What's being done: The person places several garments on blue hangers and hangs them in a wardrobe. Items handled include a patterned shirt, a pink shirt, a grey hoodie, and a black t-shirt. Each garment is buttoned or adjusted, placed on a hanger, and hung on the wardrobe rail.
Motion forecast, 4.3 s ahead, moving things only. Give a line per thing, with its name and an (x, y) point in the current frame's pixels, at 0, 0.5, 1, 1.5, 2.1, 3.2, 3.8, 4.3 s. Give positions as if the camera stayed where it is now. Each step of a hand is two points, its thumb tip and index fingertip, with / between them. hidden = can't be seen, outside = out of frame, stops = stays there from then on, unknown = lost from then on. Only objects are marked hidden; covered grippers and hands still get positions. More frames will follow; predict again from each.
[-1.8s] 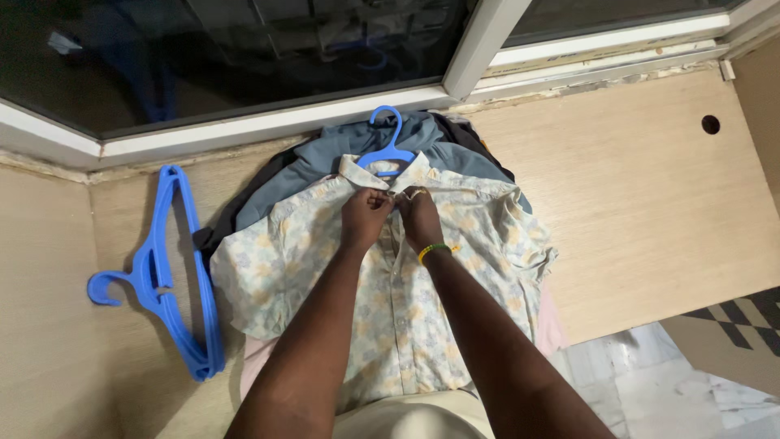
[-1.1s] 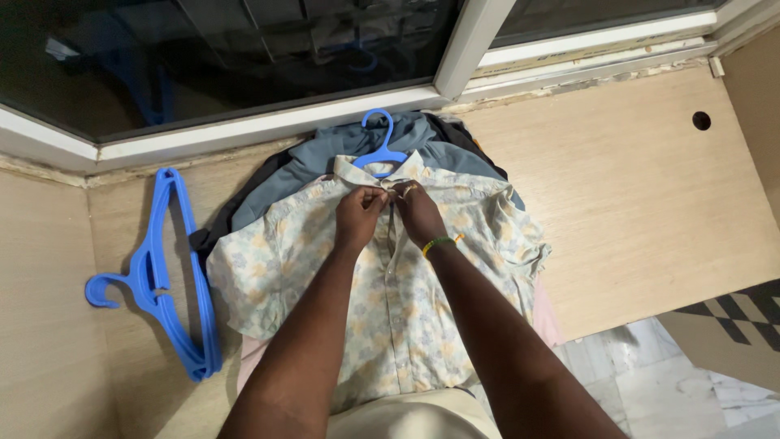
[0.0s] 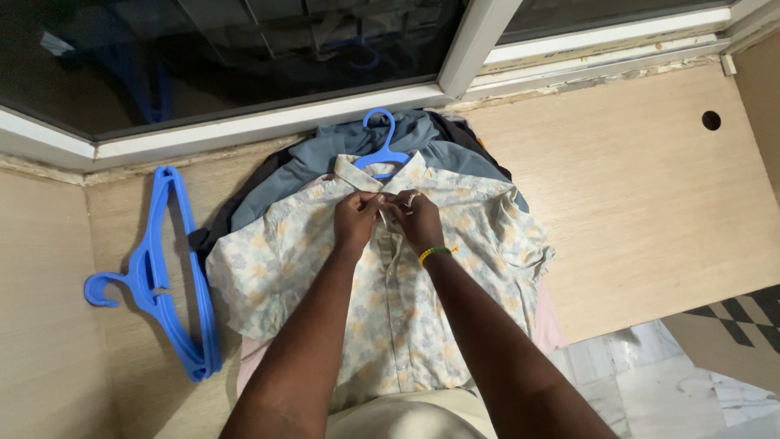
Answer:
left hand: (380, 196)/(382, 200) (380, 198)/(377, 191) (374, 195)/(371, 184) (368, 218)/(360, 207) (362, 226)/(361, 217) (382, 222)/(378, 222) (387, 228)/(384, 226) (386, 228)/(383, 223)
right hand: (389, 205)/(394, 202) (386, 204)/(398, 205) (395, 188)/(399, 187) (373, 223)/(394, 206) (385, 213)/(395, 212) (395, 229)/(393, 227) stops

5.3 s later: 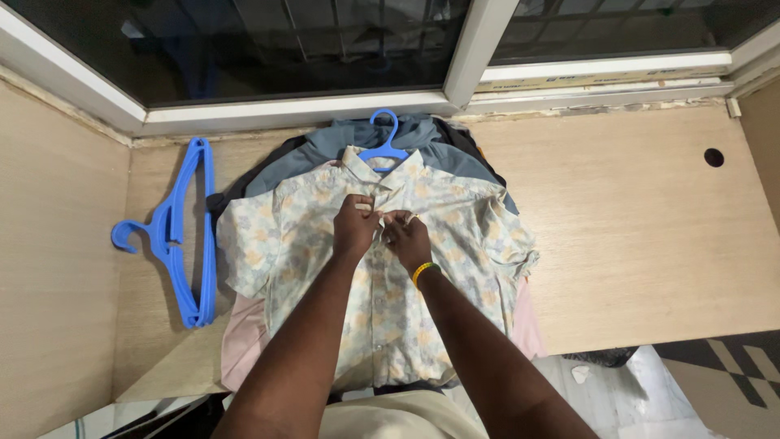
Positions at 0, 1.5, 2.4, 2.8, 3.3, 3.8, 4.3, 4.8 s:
pale patterned shirt: (380, 276) (380, 275) (380, 268) (388, 292) (416, 391) outside outside outside
blue plastic hanger: (385, 151) (385, 151) (379, 120) (404, 103) (556, 116) outside outside hidden
left hand: (379, 213)/(367, 202) (356, 257)/(360, 259) (309, 162)/(305, 134) (309, 155)/(335, 123) (373, 195)/(412, 164) outside outside unknown
right hand: (387, 216)/(385, 219) (396, 227)/(404, 242) (430, 162)/(433, 144) (471, 171)/(462, 135) (642, 279)/(673, 220) unknown

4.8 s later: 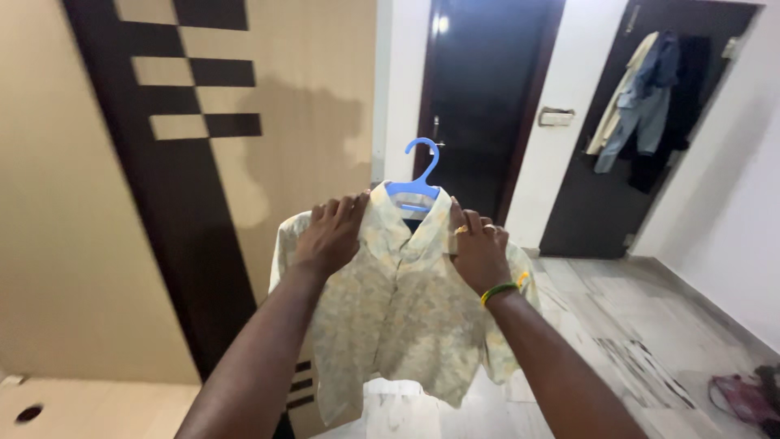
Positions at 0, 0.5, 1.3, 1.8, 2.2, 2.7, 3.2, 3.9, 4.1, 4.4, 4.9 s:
pale patterned shirt: (396, 305) (439, 269) (503, 247) (484, 220) (456, 187) (403, 168) (352, 138) (267, 113) (243, 100) (216, 79) (178, 67)
blue plastic hanger: (416, 187) (460, 175) (512, 157) (492, 146) (458, 125) (388, 109) (316, 73) (210, 16) outside outside outside
left hand: (351, 235)/(362, 194) (410, 211)/(421, 180) (475, 190)/(478, 163) (459, 169)/(462, 147) (430, 149)/(431, 129) (369, 132)/(368, 113) (307, 100)/(304, 77) (199, 56)/(196, 18) (168, 46)/(163, 6) (150, 21)/outside (122, 16)/outside
right hand: (443, 254)/(456, 199) (500, 214)/(497, 181) (552, 190)/(543, 163) (524, 181)/(519, 152) (485, 156)/(482, 127) (425, 135)/(416, 110) (365, 104)/(353, 75) (279, 69)/(264, 32) (257, 54)/(244, 14) (228, 30)/outside (180, 6)/outside

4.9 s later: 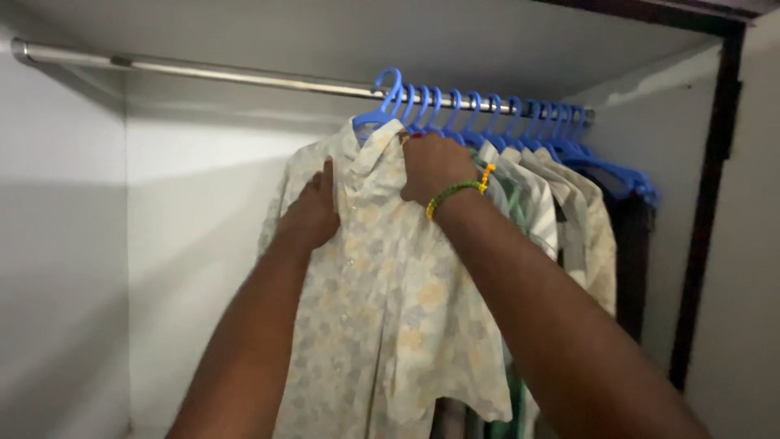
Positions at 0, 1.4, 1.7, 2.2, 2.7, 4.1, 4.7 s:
pale patterned shirt: (372, 287) (358, 272) (348, 272) (346, 285) (347, 318) (333, 331) (333, 331)
blue plastic hanger: (378, 117) (343, 121) (355, 119) (353, 123) (360, 121) hidden hidden
left hand: (327, 209)/(325, 156) (379, 150)/(370, 144) (342, 118)/(360, 125) (362, 152)/(365, 136) (380, 221)/(372, 172) outside unknown
right hand: (408, 193)/(416, 161) (387, 164)/(408, 172) (374, 163)/(393, 179) (382, 187)/(389, 176) (388, 236)/(399, 184) outside unknown

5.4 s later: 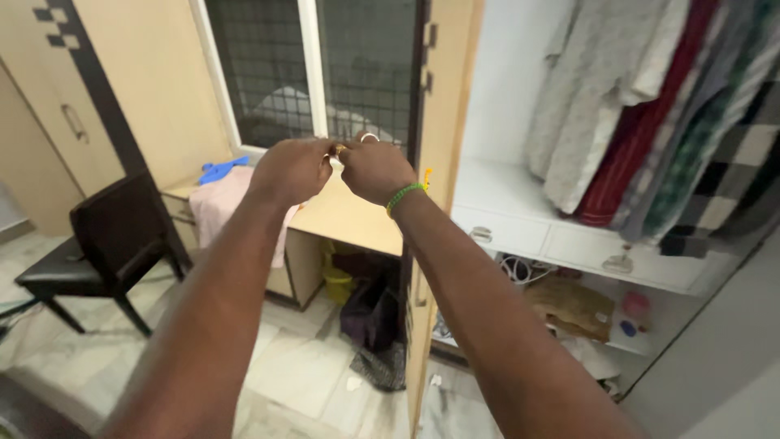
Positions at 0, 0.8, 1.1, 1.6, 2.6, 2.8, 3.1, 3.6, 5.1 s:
left hand: (327, 159)/(337, 147) (290, 178)/(297, 168) (283, 174)/(291, 166) (250, 154)/(259, 146) (224, 156)/(230, 145) (208, 152)/(214, 141) (190, 154)/(198, 145) (193, 170)/(201, 162) (217, 208)/(211, 202)
right hand: (352, 168)/(341, 157) (311, 179)/(304, 173) (304, 177)/(298, 171) (275, 155)/(268, 151) (247, 146)/(243, 145) (229, 145)/(225, 143) (212, 149)/(211, 147) (224, 166)/(225, 168) (220, 189)/(220, 192)

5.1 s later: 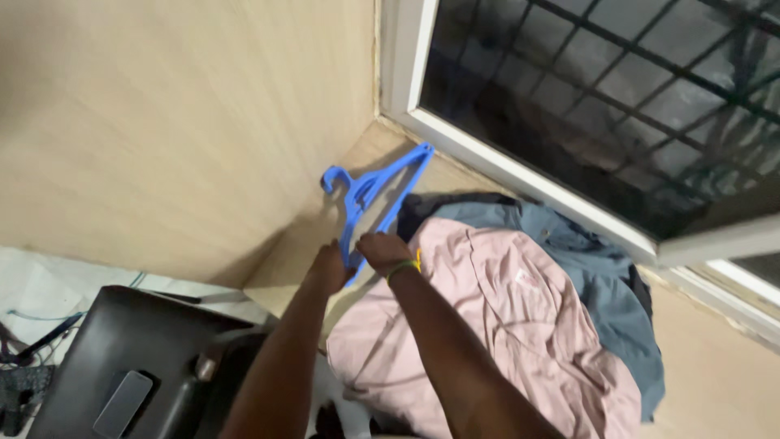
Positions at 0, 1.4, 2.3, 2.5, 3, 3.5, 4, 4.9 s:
blue plastic hanger: (372, 201) (474, 262) (490, 250) (524, 263) (535, 267) (546, 271) (533, 279) (571, 264)
pink button-up shirt: (487, 329) (487, 329) (480, 354) (503, 361) (480, 354) (481, 353) (480, 352) (487, 352)
left hand: (353, 273)/(336, 246) (378, 272)/(395, 241) (432, 234)/(445, 220) (455, 256)/(474, 240) (470, 257)/(454, 231) (463, 256)/(462, 252) (466, 232)/(466, 226) (516, 266)/(532, 225)
right hand: (364, 251)/(362, 251) (525, 333)/(539, 310) (561, 315)/(565, 302) (587, 292)/(588, 281) (515, 298)/(510, 298) (527, 296)/(521, 292) (506, 313)/(508, 308) (502, 342)/(512, 336)

